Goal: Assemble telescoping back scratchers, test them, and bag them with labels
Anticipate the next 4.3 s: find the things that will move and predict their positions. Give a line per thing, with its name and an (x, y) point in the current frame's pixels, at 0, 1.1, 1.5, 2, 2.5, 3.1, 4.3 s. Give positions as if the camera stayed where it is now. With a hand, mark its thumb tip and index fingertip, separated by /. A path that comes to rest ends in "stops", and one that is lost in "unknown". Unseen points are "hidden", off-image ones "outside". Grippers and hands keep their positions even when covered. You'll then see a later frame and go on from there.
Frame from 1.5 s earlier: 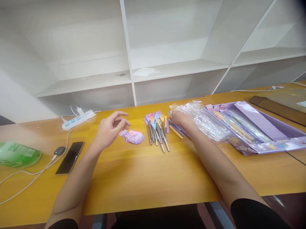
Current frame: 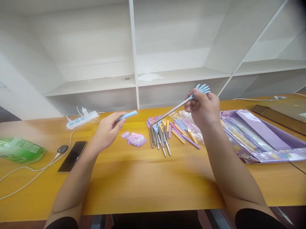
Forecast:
light blue handle grip: (126, 116) (120, 115) (119, 118) (113, 121) (113, 127) (123, 129) (117, 116)
telescoping metal rod with blue claw: (182, 104) (163, 105) (165, 114) (161, 118) (163, 123) (162, 126) (150, 113)
left hand: (125, 119)/(128, 115) (121, 118)/(125, 114) (116, 120)/(121, 116) (109, 123)/(117, 117) (111, 128)/(120, 122) (119, 131)/(127, 125) (115, 119)/(117, 120)
right hand: (191, 88)/(189, 97) (179, 100)/(177, 105) (178, 117)/(184, 116) (176, 120)/(182, 120) (175, 125)/(182, 124) (169, 129)/(174, 127) (159, 123)/(159, 110)

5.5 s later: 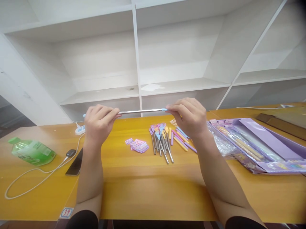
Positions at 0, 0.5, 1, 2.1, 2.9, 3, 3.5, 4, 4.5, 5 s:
light blue handle grip: (99, 114) (97, 110) (70, 110) (76, 111) (94, 109) (103, 109) (120, 114) (122, 118) (122, 118) (116, 116)
telescoping metal rod with blue claw: (151, 111) (152, 106) (160, 99) (161, 98) (156, 100) (154, 102) (156, 109) (149, 118) (149, 118) (149, 116)
left hand: (118, 113)/(119, 113) (115, 109)/(117, 109) (85, 107)/(85, 108) (88, 111)/(81, 114) (104, 109)/(101, 110) (110, 110)/(107, 110) (130, 114)/(126, 113) (138, 119)/(135, 117) (139, 120)/(138, 116) (134, 118)/(131, 115)
right hand: (168, 109)/(168, 111) (174, 105)/(174, 107) (225, 89)/(226, 92) (231, 93)/(226, 89) (202, 95)/(196, 94) (194, 98)/(188, 96) (178, 107)/(171, 106) (156, 120)/(148, 117) (156, 121)/(147, 118) (159, 116)/(154, 115)

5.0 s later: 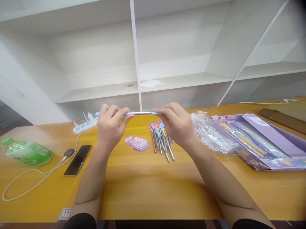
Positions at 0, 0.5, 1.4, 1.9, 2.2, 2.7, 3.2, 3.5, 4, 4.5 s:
light blue handle grip: (114, 114) (98, 110) (80, 108) (70, 110) (75, 109) (73, 108) (68, 108) (69, 108) stops
telescoping metal rod with blue claw: (149, 113) (147, 106) (144, 101) (149, 98) (151, 98) (156, 95) (163, 94) (160, 93) (162, 93) (164, 93)
left hand: (133, 116)/(130, 113) (116, 109)/(112, 108) (89, 107)/(84, 108) (82, 110)/(78, 110) (86, 108)/(82, 110) (84, 108)/(79, 108) (80, 109)/(74, 109) (81, 109)/(75, 108) (85, 108)/(78, 108) (83, 110)/(78, 107)
right hand: (159, 113)/(154, 112) (172, 104)/(167, 104) (192, 94)/(189, 95) (211, 89)/(208, 92) (212, 89)/(208, 92) (226, 86)/(222, 87) (236, 86)/(235, 83) (232, 84)/(227, 82) (235, 84)/(232, 82) (235, 84)/(234, 84)

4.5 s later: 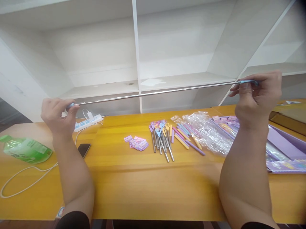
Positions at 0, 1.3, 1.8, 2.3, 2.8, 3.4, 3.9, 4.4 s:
light blue handle grip: (68, 106) (101, 110) (122, 120) (122, 119) (121, 118) (120, 117) (104, 113) (97, 109)
telescoping metal rod with blue claw: (165, 92) (159, 100) (151, 117) (153, 118) (152, 119) (151, 118) (153, 110) (151, 108)
left hand: (81, 108)/(77, 105) (120, 110)/(116, 107) (143, 119)/(140, 118) (144, 119)/(140, 117) (142, 119)/(142, 116) (138, 118)/(139, 117) (124, 112)/(124, 112) (117, 109)/(116, 108)
right hand: (238, 84)/(237, 84) (195, 97)/(188, 97) (162, 117)/(154, 119) (158, 119)/(156, 119) (157, 120)/(154, 121) (158, 117)/(155, 119) (175, 108)/(166, 111) (177, 105)/(170, 108)

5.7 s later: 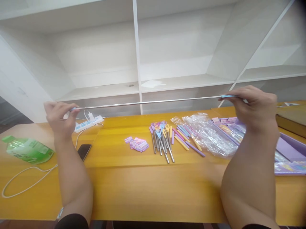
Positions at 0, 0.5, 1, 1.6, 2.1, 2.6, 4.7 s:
light blue handle grip: (68, 110) (69, 107) (72, 108) (61, 110) (73, 112) (93, 115) (139, 114)
telescoping metal rod with blue claw: (159, 101) (158, 98) (162, 98) (166, 98) (151, 105) (152, 111) (157, 96)
left hand: (80, 107)/(78, 107) (82, 108)/(80, 105) (85, 108)/(82, 107) (78, 107)/(77, 108) (96, 109)/(95, 108) (115, 114)/(115, 112) (136, 119)/(136, 122)
right hand: (225, 95)/(220, 97) (220, 97)/(218, 95) (230, 97)/(227, 93) (237, 97)/(235, 94) (197, 106)/(188, 104) (180, 112)/(170, 109) unknown

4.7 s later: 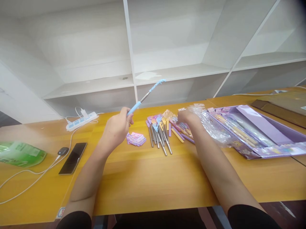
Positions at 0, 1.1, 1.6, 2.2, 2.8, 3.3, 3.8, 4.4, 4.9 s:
light blue handle grip: (133, 109) (150, 118) (149, 117) (156, 131) (156, 130) (161, 126) (162, 126) (161, 125) (146, 115)
telescoping metal rod with blue claw: (153, 88) (163, 97) (159, 92) (134, 119) (135, 122) (138, 117) (139, 116) (138, 117) (118, 106)
clear plastic sleeve bag: hidden (177, 80) (161, 83) (82, 53) (79, 87) (88, 89) (98, 99) (118, 106) (106, 101)
left hand: (130, 115)/(131, 117) (146, 121)/(157, 136) (158, 128)/(159, 134) (128, 107)/(131, 109) (114, 102)/(114, 104) (115, 102)/(114, 107) (116, 103)/(116, 107) (132, 111)/(131, 110) (108, 99)/(110, 102)

